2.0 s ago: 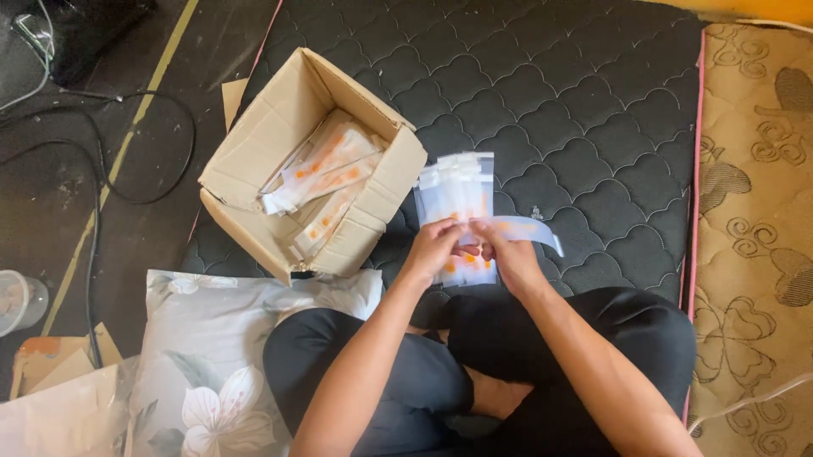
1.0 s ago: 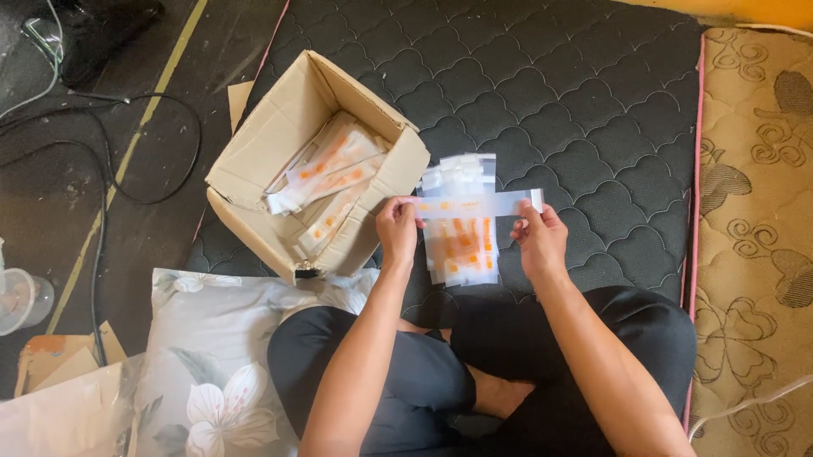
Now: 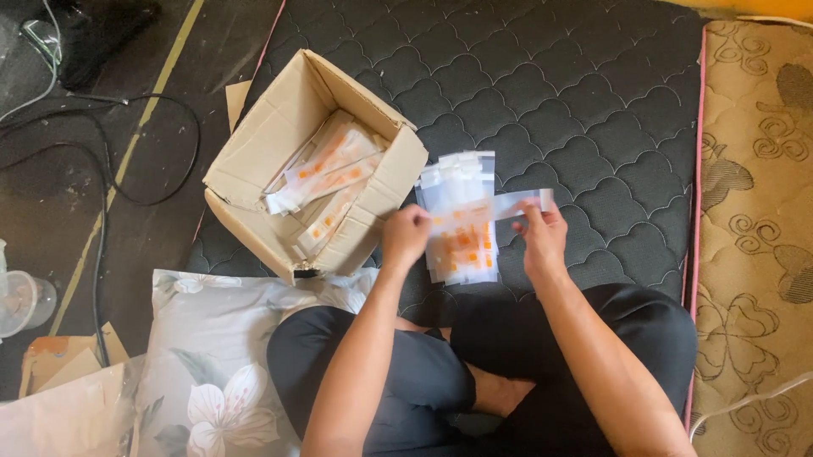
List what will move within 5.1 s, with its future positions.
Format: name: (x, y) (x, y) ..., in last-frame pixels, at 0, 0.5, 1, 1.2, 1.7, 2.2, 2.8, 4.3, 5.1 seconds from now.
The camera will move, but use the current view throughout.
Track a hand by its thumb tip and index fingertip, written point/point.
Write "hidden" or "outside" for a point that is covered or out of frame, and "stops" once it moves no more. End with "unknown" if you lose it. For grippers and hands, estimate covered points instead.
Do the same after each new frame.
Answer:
clear plastic sleeve with orange print: (488, 209) (474, 240) (451, 246) (448, 245) (447, 247) (448, 248) (463, 191) (465, 201) (462, 202)
left hand: (429, 220)/(430, 222) (468, 227)/(468, 222) (436, 208)/(438, 206) (432, 205)/(435, 202) (432, 206)/(436, 203) (434, 207)/(436, 205) (422, 199)/(417, 197) (416, 207)/(416, 201) (413, 207)/(415, 203)
right hand: (523, 202)/(525, 200) (479, 224)/(482, 210) (444, 268)/(442, 256) (445, 287)/(440, 274) (447, 299)/(442, 293) (446, 301)/(442, 294) (500, 212)/(493, 207) (523, 203)/(525, 201) (508, 208)/(512, 203)

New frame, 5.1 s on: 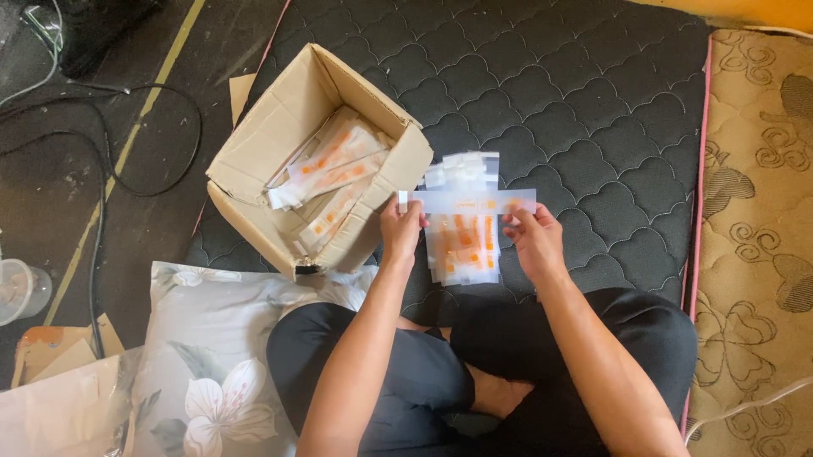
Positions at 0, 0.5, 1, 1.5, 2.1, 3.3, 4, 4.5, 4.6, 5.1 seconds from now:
clear plastic sleeve with orange print: (467, 202) (490, 230) (474, 248) (455, 245) (451, 241) (469, 237) (462, 237) (445, 232) stops
left hand: (419, 205)/(420, 201) (468, 245)/(464, 237) (468, 227)/(471, 224) (437, 203)/(439, 204) (431, 199)/(433, 198) (448, 230)/(451, 230) (453, 217)/(454, 215) (433, 203)/(433, 199) stops
right hand: (513, 209)/(517, 204) (517, 206)/(519, 204) (484, 221)/(485, 216) (451, 269)/(451, 253) (451, 282)/(451, 274) (470, 239)/(473, 233) (513, 213)/(463, 224) (470, 241)/(451, 277) (464, 246)/(448, 283) (462, 244)/(452, 285)

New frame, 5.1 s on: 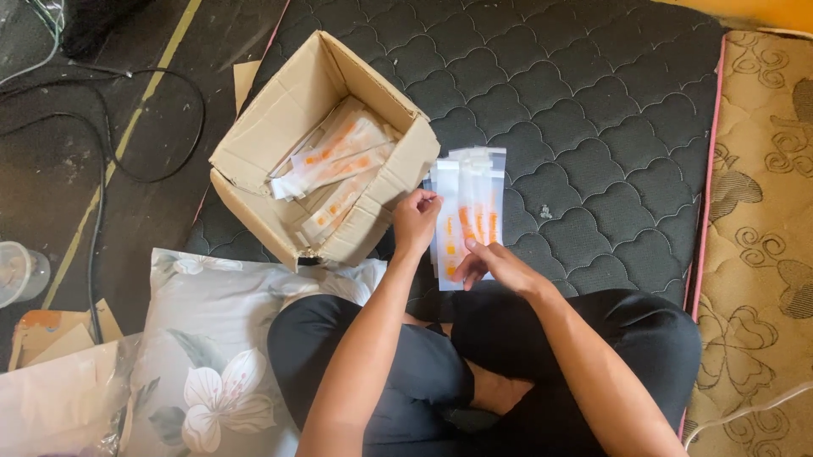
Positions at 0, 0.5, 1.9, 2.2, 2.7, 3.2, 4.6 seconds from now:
clear plastic sleeve with orange print: hidden hidden hidden hidden (367, 209) (355, 198) (483, 227)
left hand: (440, 200)/(437, 198) (435, 221)/(437, 220) (271, 172)/(278, 161) (273, 166)/(280, 153) (283, 172)/(291, 165) (319, 181)/(324, 186) (424, 226)/(424, 227)
right hand: (467, 238)/(455, 279) (452, 282)/(454, 276) (324, 197)/(328, 195) (329, 199)/(334, 199) (343, 187)/(352, 189) (341, 186)/(353, 176) (545, 229)/(538, 224)

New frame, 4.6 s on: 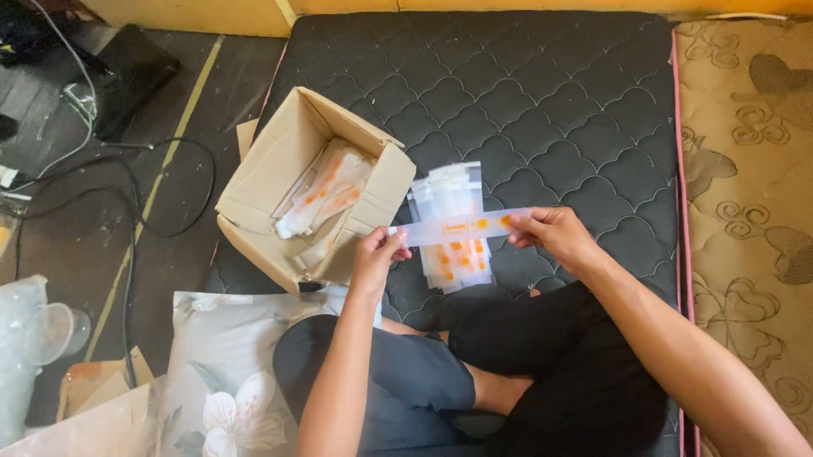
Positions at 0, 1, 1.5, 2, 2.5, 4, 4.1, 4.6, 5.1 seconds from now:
clear plastic sleeve with orange print: (457, 227) (453, 229) (453, 229) (461, 232) (482, 249) (437, 285) (437, 285) (438, 283) (454, 232)
left hand: (404, 234)/(404, 236) (399, 230)/(401, 233) (400, 229)/(401, 229) (407, 244)/(408, 237) (458, 266)/(460, 255) (425, 233)/(427, 232) (425, 233)/(427, 231) (422, 231)/(424, 230) (398, 224)/(397, 221)
right hand: (513, 220)/(508, 217) (516, 228)/(510, 220) (517, 229)/(510, 221) (515, 225)/(516, 219) (488, 218)/(491, 210) (434, 312)/(431, 285) (434, 312)/(431, 286) (432, 308)/(435, 298) (523, 223)/(500, 238)

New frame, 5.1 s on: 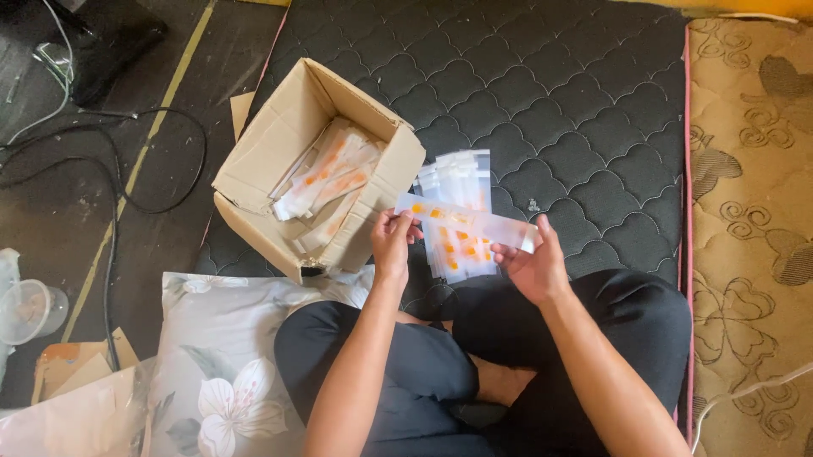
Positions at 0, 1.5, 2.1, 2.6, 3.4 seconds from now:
clear plastic sleeve with orange print: (467, 222) (480, 221) (480, 221) (479, 222) (494, 233)
left hand: (410, 211)/(408, 208) (412, 223)/(415, 217) (411, 221)/(413, 218) (410, 222)/(412, 218) (439, 241)/(437, 227)
right hand: (540, 216)/(516, 230) (517, 227)/(517, 227) stops

